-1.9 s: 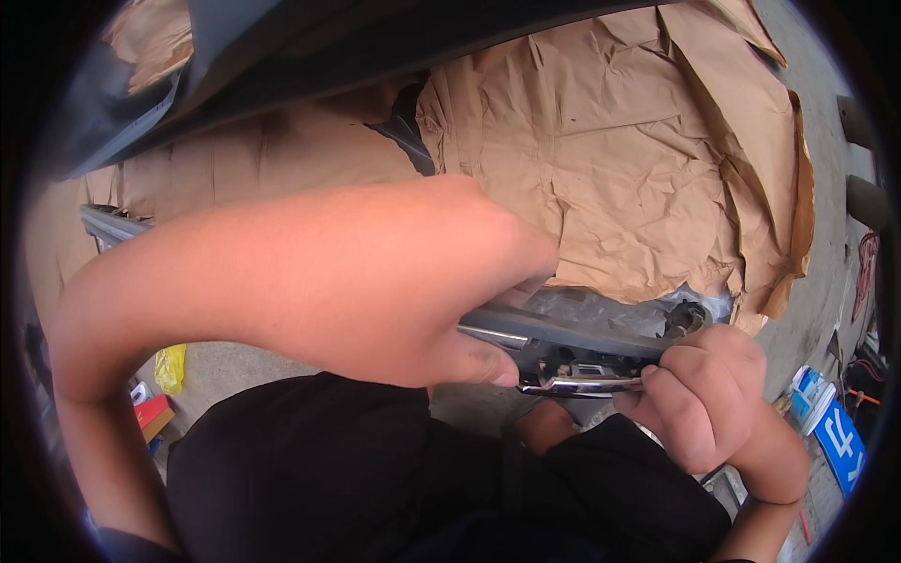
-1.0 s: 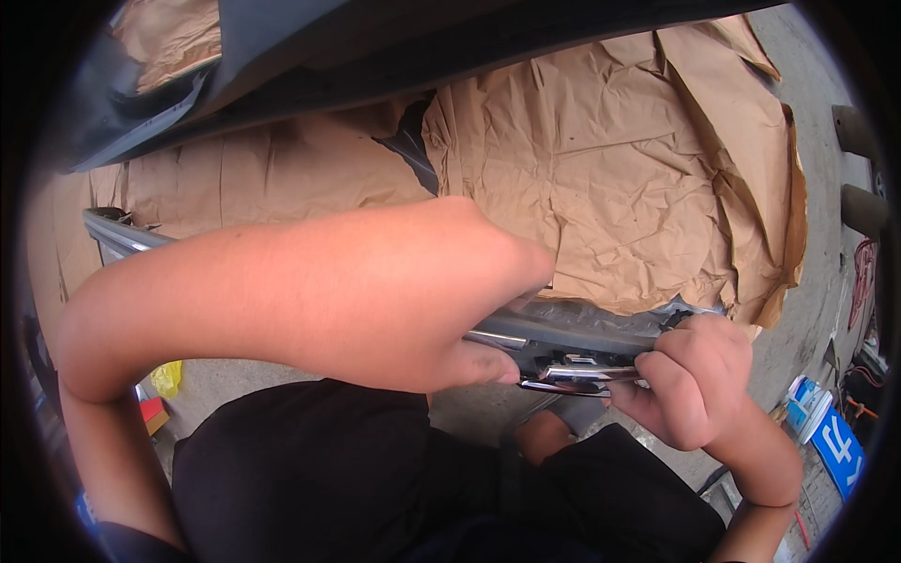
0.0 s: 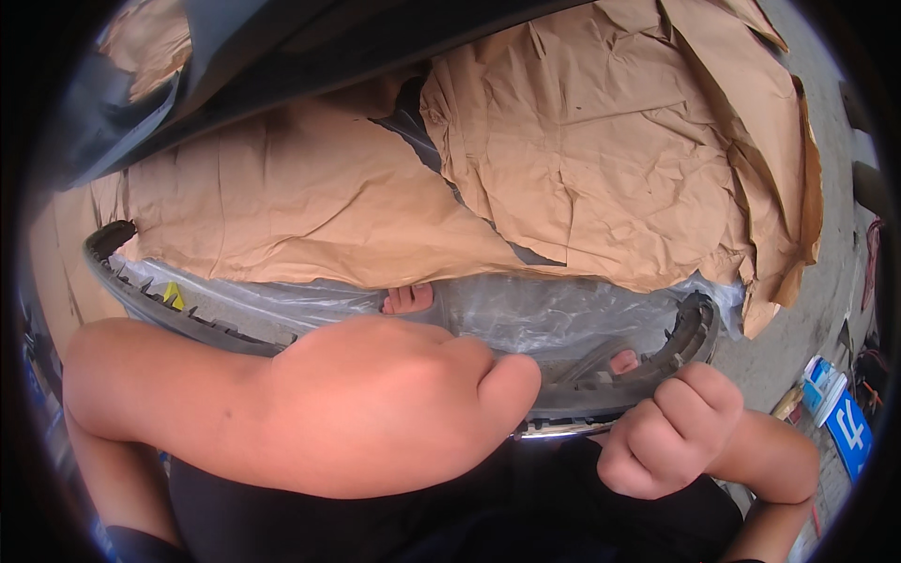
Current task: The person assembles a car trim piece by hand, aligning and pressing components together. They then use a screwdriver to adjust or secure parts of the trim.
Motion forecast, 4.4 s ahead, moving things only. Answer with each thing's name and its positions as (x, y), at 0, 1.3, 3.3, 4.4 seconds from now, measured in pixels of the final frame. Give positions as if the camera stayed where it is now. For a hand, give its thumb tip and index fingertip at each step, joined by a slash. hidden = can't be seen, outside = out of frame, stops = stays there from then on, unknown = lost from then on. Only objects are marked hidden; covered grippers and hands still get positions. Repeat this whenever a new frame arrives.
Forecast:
long curved black bumper trim panel: (556, 404) (610, 214) (501, 178) (423, 187)
U-shaped chrome trim strip: (563, 429) (649, 268) (605, 244) (614, 254)
left hand: (465, 438)/(456, 394) (523, 235)/(478, 133) (594, 268)/(614, 237) (615, 281)/(626, 243)
right hand: (623, 424)/(644, 439) (731, 297)/(722, 293) (638, 242)/(599, 242) (643, 244)/(618, 244)

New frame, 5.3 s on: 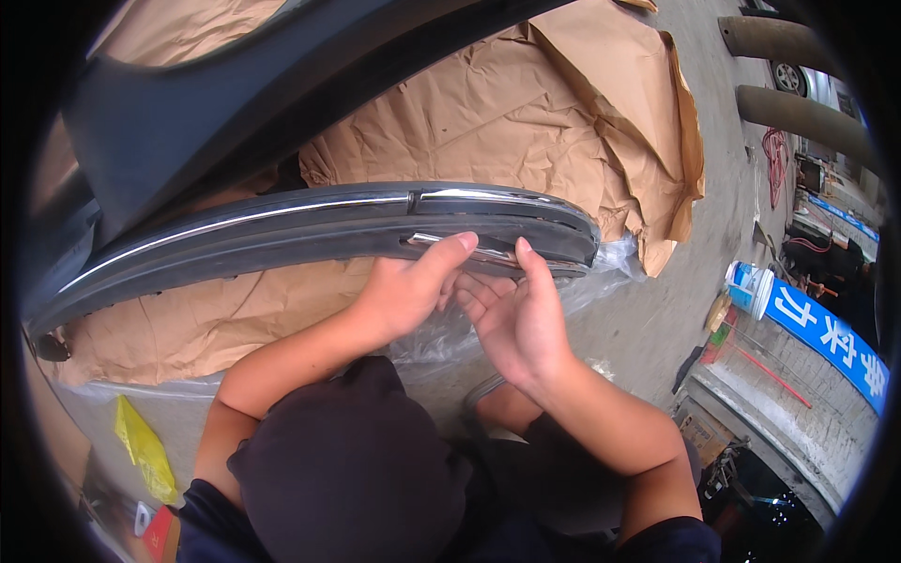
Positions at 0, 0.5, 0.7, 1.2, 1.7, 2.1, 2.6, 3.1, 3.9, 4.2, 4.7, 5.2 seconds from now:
long curved black bumper trim panel: (352, 228) (351, 224) (350, 226) (362, 222) (372, 206) (378, 207) (387, 202) (395, 200) (363, 212) (358, 207) (360, 208) (358, 221)
left hand: (467, 230)/(468, 247) (454, 232)/(462, 238) (468, 231)/(468, 241) (442, 221)/(453, 235) (442, 232)/(465, 222) (489, 237)/(494, 222) (482, 231)/(481, 200) (482, 233)/(478, 201) (487, 238)/(491, 211) (492, 246)/(494, 213) (474, 246)/(475, 208) (439, 265)/(454, 232)
right hand: (523, 237)/(474, 242) (519, 238)/(461, 249) (526, 236)/(463, 248) (540, 245)/(474, 259) (579, 245)/(524, 241) (558, 239)/(503, 251) (543, 239)/(502, 248) (532, 239)/(497, 256) (564, 253)/(510, 271) (577, 255)/(533, 268) (567, 253)/(546, 252) (529, 259)/(470, 278)

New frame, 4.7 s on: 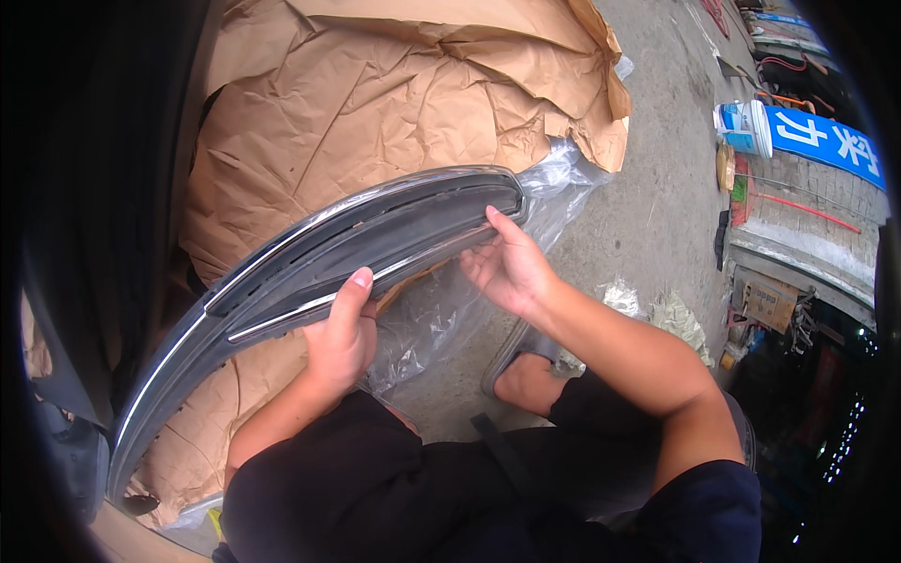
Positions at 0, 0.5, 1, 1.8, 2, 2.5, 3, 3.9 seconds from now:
long curved black bumper trim panel: (246, 300) (244, 315) (239, 325) (240, 320) (239, 319) (238, 320) (254, 336) (257, 297)
U-shaped chrome trim strip: (391, 267) (371, 284) (348, 289) (336, 291) (332, 291) (347, 289) (359, 310) (378, 269)
left hand: (351, 274)/(340, 234) (322, 314)/(336, 266) (293, 295)/(279, 270) (299, 291)/(294, 275) (296, 291)/(291, 276) (302, 304)/(300, 285) (315, 325)/(320, 299) (387, 323)/(360, 281)
right hand: (487, 205)/(467, 215) (408, 255)/(366, 304) (359, 255)/(330, 305) (340, 270)/(314, 316) (341, 270)/(311, 312) (335, 294)/(315, 318) (356, 302)/(330, 331) (509, 262)/(502, 286)

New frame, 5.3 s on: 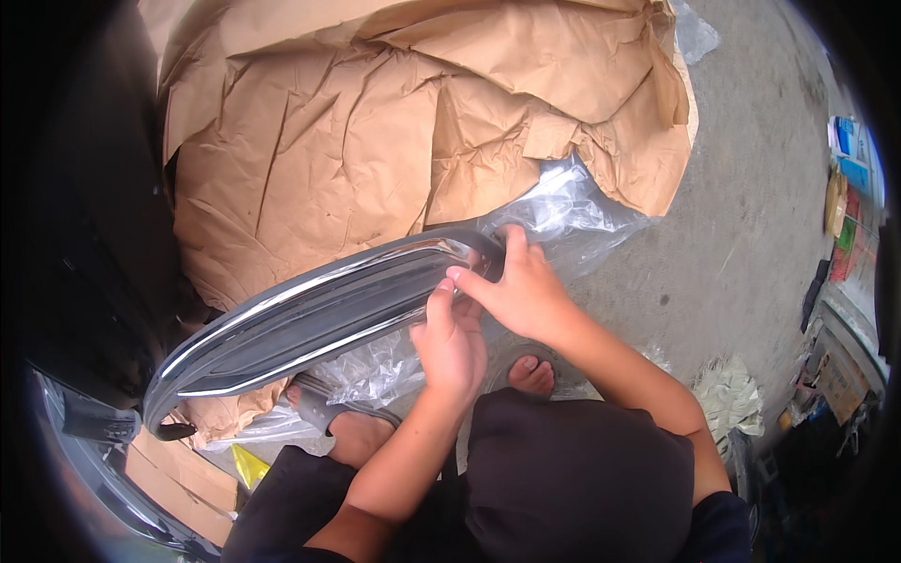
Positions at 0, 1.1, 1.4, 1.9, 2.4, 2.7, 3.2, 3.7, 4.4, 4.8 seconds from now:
long curved black bumper trim panel: (310, 317) (315, 326) (324, 328) (334, 340) (320, 314) (305, 315) (303, 340) (357, 435) (334, 404) (348, 429)
U-shaped chrome trim strip: (352, 338) (358, 349) (363, 353) (371, 366) (362, 337) (346, 339) (336, 360) (364, 420) (341, 378) (359, 422)
left hand: (446, 281)/(444, 257) (453, 303)/(448, 272) (455, 305)/(449, 271) (468, 303)/(476, 278) (460, 299)/(463, 266) (464, 403)/(463, 380) (269, 311)/(270, 333) (318, 448)/(323, 425) (309, 423)/(301, 399) (332, 469)/(304, 433)
right hand: (454, 276)/(509, 239) (483, 272)/(529, 265) (471, 287)/(514, 265) (474, 291)/(513, 257) (488, 296)/(512, 257) (444, 272)/(442, 236) (422, 277)/(409, 259) (408, 408)/(414, 380) (375, 387)/(384, 348) (404, 422)/(408, 365)

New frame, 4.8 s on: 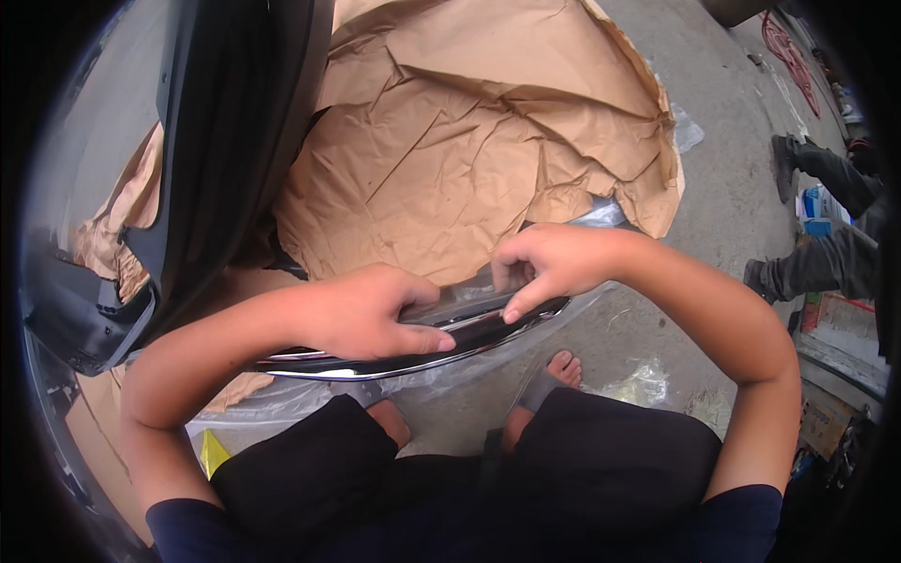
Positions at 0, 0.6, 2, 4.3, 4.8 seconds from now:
long curved black bumper trim panel: (458, 331) (446, 363) (338, 341) (333, 379) (349, 400)
U-shaped chrome trim strip: (472, 322) (484, 353) (371, 327) (357, 382) (367, 408)
left hand: (451, 347)/(407, 334) (450, 386)/(405, 361) (316, 359)/(285, 348) (326, 412)/(307, 374) (338, 430)/(314, 399)
right hand: (510, 326)/(509, 295) (532, 361)/(534, 319) (452, 312)/(430, 276) (396, 386)/(413, 345) (407, 414)/(416, 368)

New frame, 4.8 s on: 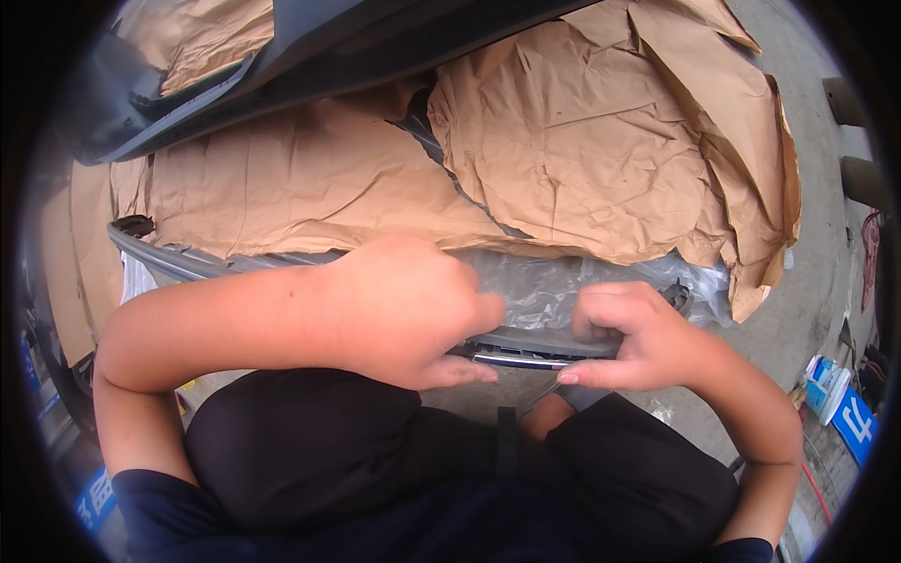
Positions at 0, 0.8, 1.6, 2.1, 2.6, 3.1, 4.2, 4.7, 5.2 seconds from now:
long curved black bumper trim panel: (500, 342) (525, 386) (555, 312) (583, 317) (648, 298) (644, 296) (636, 321) (636, 322) (629, 319)
U-shaped chrome trim strip: (524, 362) (526, 399) (594, 313) (617, 322) (658, 305) (654, 305) (647, 331) stops
left hand: (472, 375)/(448, 320) (467, 420)/(454, 371) (442, 321)/(399, 269) (497, 322)/(451, 258) (664, 317)/(624, 297) (649, 324)/(627, 307) (640, 341)/(626, 325) (651, 341)/(634, 320) (647, 341)/(609, 332)
right hand: (563, 385)/(594, 340) (563, 417)/(596, 365) (677, 278)/(675, 279) (665, 320)/(657, 292) (668, 315)/(660, 288) (671, 312)/(659, 288) (660, 333)/(660, 311) (657, 339)/(646, 309) (659, 336)/(647, 309)

